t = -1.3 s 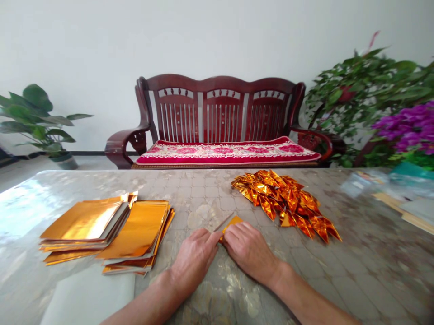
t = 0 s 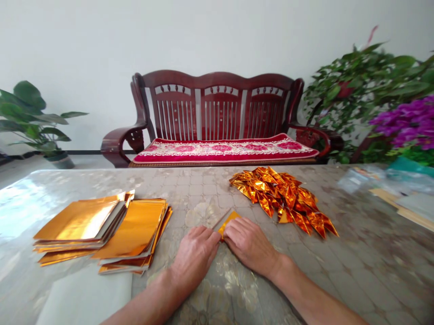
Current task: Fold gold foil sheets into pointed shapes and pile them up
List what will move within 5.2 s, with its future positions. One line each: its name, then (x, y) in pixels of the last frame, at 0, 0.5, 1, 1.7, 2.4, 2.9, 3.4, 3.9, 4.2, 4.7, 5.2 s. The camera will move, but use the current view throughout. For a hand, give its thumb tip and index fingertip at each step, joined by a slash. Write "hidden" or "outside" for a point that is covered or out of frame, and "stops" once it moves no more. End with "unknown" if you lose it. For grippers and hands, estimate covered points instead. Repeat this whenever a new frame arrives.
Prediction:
left hand: (217, 242)/(219, 245) (216, 250)/(223, 249) (213, 253)/(225, 248) (210, 256)/(222, 247) (216, 242)/(219, 247) (217, 240)/(218, 246) (217, 242)/(217, 245) (218, 239)/(216, 246) (210, 228)/(209, 219) (209, 229)/(213, 221) (210, 230)/(212, 222)
right hand: (225, 234)/(229, 241) (229, 241)/(224, 241) (232, 235)/(225, 239) (243, 224)/(234, 221) (223, 236)/(229, 242) (224, 237)/(229, 242) (225, 232)/(226, 238) (224, 239)/(227, 241) (223, 235)/(224, 238) (221, 237)/(222, 236) (221, 231)/(225, 234)

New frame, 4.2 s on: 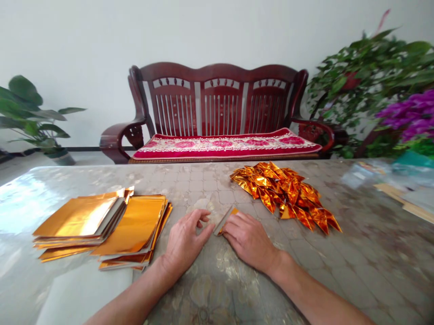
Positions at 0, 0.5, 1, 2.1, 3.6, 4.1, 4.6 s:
left hand: (210, 224)/(209, 216) (209, 226)/(213, 218) (211, 226)/(213, 218) (209, 226)/(211, 214) (205, 248)/(216, 239) (206, 247)/(215, 240) (208, 246)/(215, 242)

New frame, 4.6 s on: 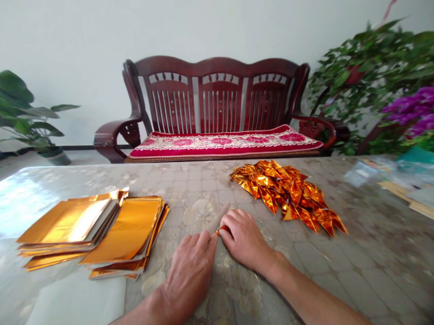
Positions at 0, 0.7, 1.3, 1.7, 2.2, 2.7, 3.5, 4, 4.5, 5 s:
left hand: (207, 250)/(214, 245) (206, 251)/(213, 249) (205, 252)/(212, 246) (207, 255)/(211, 254) (207, 256)/(212, 256) (205, 256)/(213, 249) (207, 250)/(216, 240) (207, 254)/(214, 249) (206, 253)/(214, 246) (217, 249)/(222, 241)
right hand: (222, 228)/(225, 232) (223, 226)/(225, 231) (227, 223)/(227, 229) (228, 223)/(228, 228) (228, 222)/(228, 227) (229, 224)/(225, 225) (224, 223)/(223, 227) (225, 224)/(223, 226) (227, 225)/(226, 225) (230, 224)/(225, 227)

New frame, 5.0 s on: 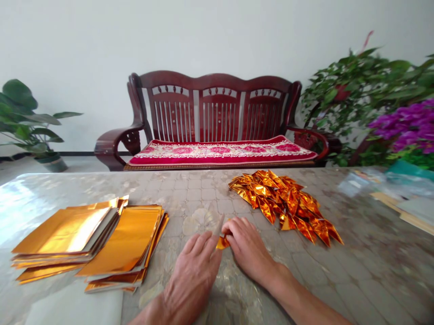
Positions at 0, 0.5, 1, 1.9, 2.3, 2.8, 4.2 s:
folded gold foil sheet: (221, 239) (218, 239) (218, 240) (227, 250) (227, 254) (228, 256) (226, 262)
left hand: (216, 260)/(221, 251) (218, 273)/(222, 273) (222, 262)/(227, 255) (232, 275)/(237, 267) (236, 283)/(240, 271) (236, 279)/(239, 271) (226, 282)/(226, 259)
right hand: (230, 234)/(224, 237) (237, 225)/(231, 221) (228, 227)/(225, 225) (232, 231)/(229, 231) (233, 232)/(230, 234) (229, 237)/(228, 240) (223, 245)/(221, 246)

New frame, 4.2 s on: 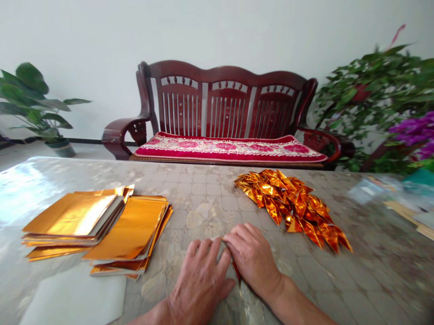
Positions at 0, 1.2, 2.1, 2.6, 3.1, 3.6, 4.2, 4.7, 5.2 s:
left hand: (228, 279)/(229, 256) (228, 276)/(227, 257) (230, 275)/(230, 245) (217, 256)/(227, 239) (219, 257)/(225, 244) (219, 256)/(225, 248) (219, 257)/(225, 252) (220, 254)/(226, 250) (215, 259)/(227, 250)
right hand: (227, 241)/(224, 242) (226, 243)/(225, 246) (238, 243)/(232, 247) (237, 243)/(234, 249) (235, 243)/(234, 250) (235, 245)/(240, 255) (233, 246)/(238, 254) (240, 247)/(233, 254) (243, 244)/(235, 255)

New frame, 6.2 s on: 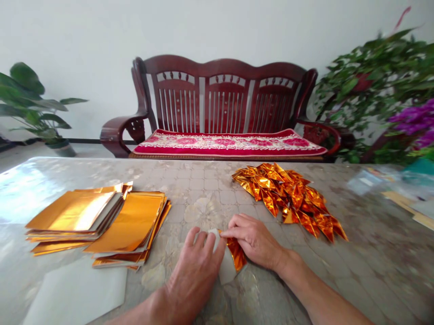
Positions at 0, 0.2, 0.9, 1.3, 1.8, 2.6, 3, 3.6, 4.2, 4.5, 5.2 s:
folded gold foil sheet: (229, 254) (229, 254) (223, 249) (220, 244) (219, 245) (219, 244) (218, 244) (218, 245) (218, 245) (218, 244) (222, 243)
left hand: (212, 255)/(221, 244) (212, 257)/(221, 247) (209, 247)/(223, 237) (213, 245)/(223, 236) (215, 257)/(223, 236) (212, 258)/(222, 235) (215, 262)/(222, 234) unknown
right hand: (234, 232)/(220, 238) (229, 234)/(220, 238) (249, 238)/(230, 236) (230, 248)/(228, 249) (227, 252)/(224, 252) (227, 247)/(228, 250) (227, 245)/(229, 249) (227, 245)/(229, 248) (227, 244)/(228, 247) (227, 243)/(227, 242) (230, 237)/(228, 238)

